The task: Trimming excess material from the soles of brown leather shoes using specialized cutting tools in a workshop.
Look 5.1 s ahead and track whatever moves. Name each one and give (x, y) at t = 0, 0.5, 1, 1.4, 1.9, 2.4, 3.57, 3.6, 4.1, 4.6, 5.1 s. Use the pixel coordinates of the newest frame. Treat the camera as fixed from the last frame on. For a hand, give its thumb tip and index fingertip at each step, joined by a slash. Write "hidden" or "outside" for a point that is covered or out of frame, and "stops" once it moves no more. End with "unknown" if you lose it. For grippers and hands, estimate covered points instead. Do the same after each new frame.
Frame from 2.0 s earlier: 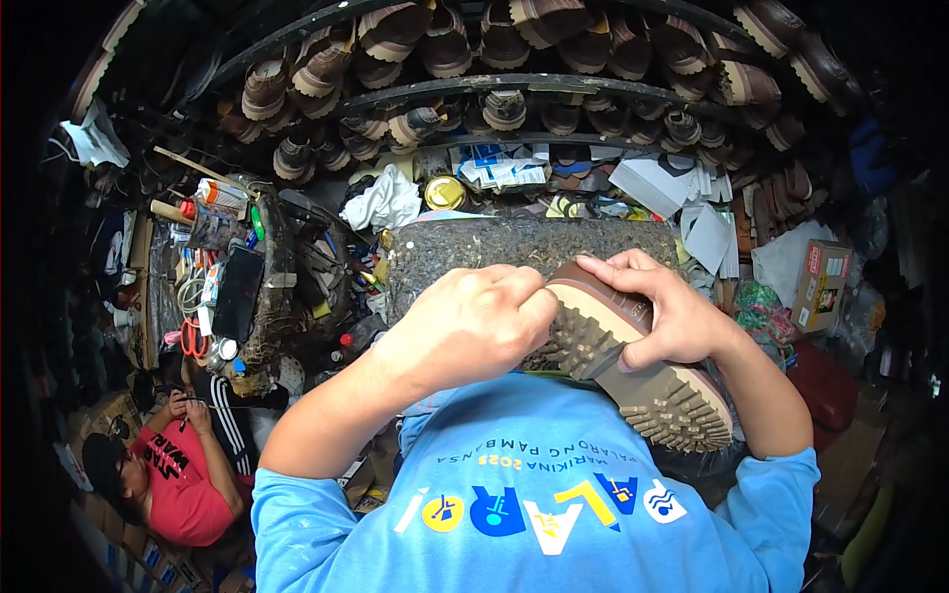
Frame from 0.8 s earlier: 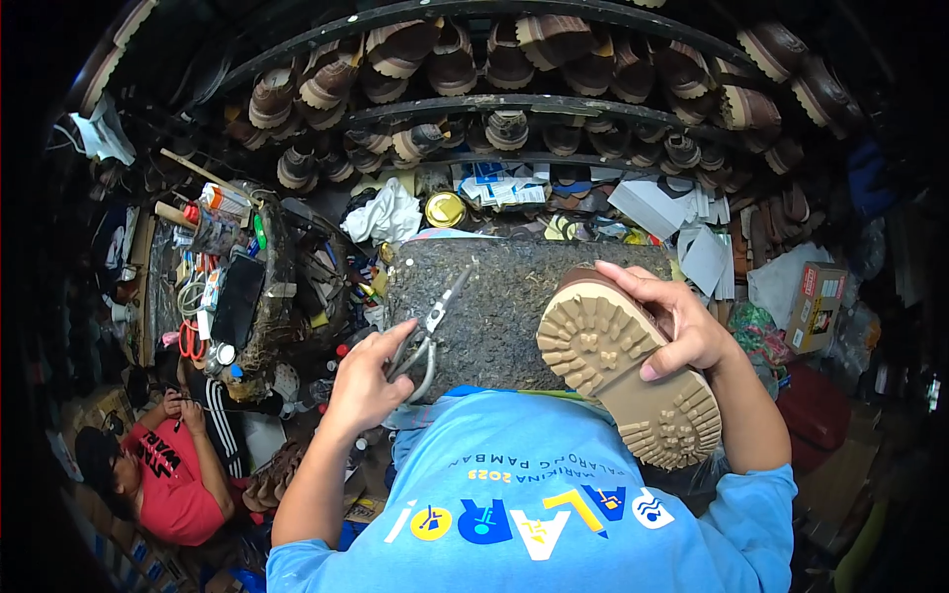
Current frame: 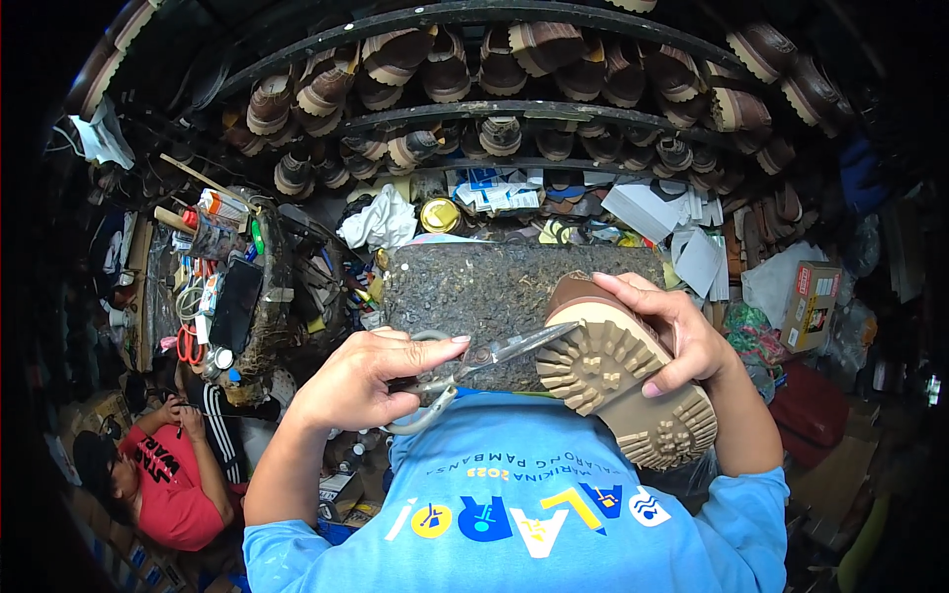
brown leather shoe with tan lug sole: (626, 371) (616, 329) (611, 327) (609, 319) (610, 316) (604, 318) (610, 340) (611, 340) (612, 343) (612, 350) (645, 289)
large metal scissors: (472, 365) (472, 364) (464, 364) (460, 367) (461, 365) (453, 321) (464, 375) (464, 375) (460, 375) (450, 343) (484, 366)
left hand: (405, 398)/(461, 341) (414, 405)/(458, 342) (406, 398)/(451, 343) (411, 398)/(452, 351) (403, 392)/(450, 346) (460, 374)/(433, 308) (410, 418)/(456, 356) (412, 417)/(459, 356) (394, 409)/(454, 356) (428, 386)/(439, 328) (458, 418)/(474, 351)
right hand: (653, 398)/(593, 283) (633, 382)/(618, 272) (628, 382)/(622, 277) (626, 386)/(628, 282) (625, 384)/(626, 283) (624, 383)/(615, 286) (630, 387)/(609, 282) (630, 388)/(608, 283) (634, 397)/(611, 291) (639, 398)/(605, 289) (636, 360)/(664, 266)

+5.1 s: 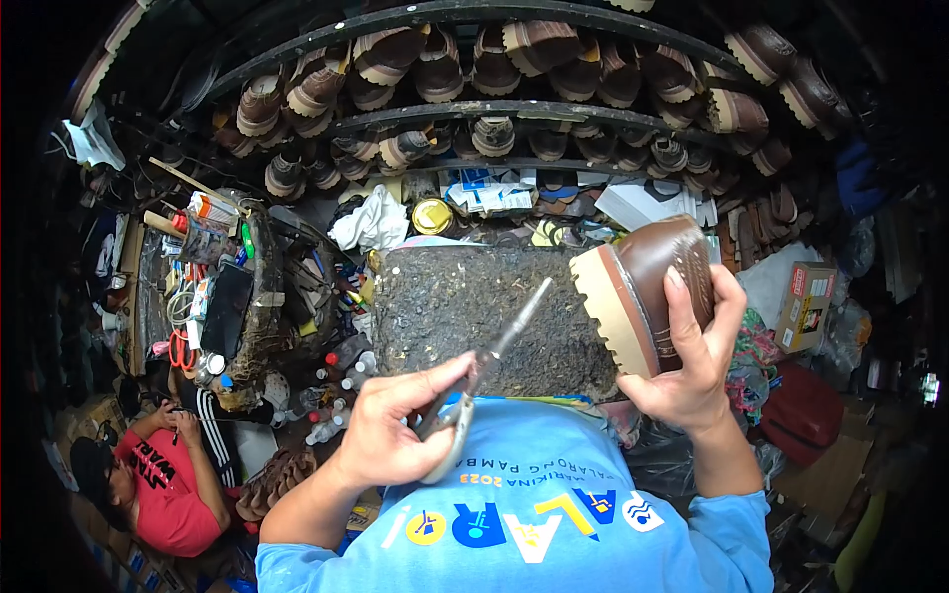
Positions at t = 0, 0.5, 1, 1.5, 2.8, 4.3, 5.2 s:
brown leather shoe with tan lug sole: (641, 296) (679, 286) (681, 288) (660, 293) (630, 314) (628, 315) (621, 317)
large metal scissors: (477, 374) (537, 378) (540, 378) (440, 333) (467, 385) (464, 375) (377, 373)
left hand: (451, 426)/(467, 359) (507, 439)/(529, 360) (502, 427)/(530, 352) (431, 378)/(425, 325) (421, 429)/(461, 370) (408, 406)/(452, 351) (495, 374)/(497, 345)
right hand: (631, 367)/(660, 275) (628, 325)/(703, 309) (632, 322)/(706, 303) (634, 351)/(700, 275) (621, 396)/(666, 287) (615, 401)/(658, 293) (622, 386)/(646, 307)

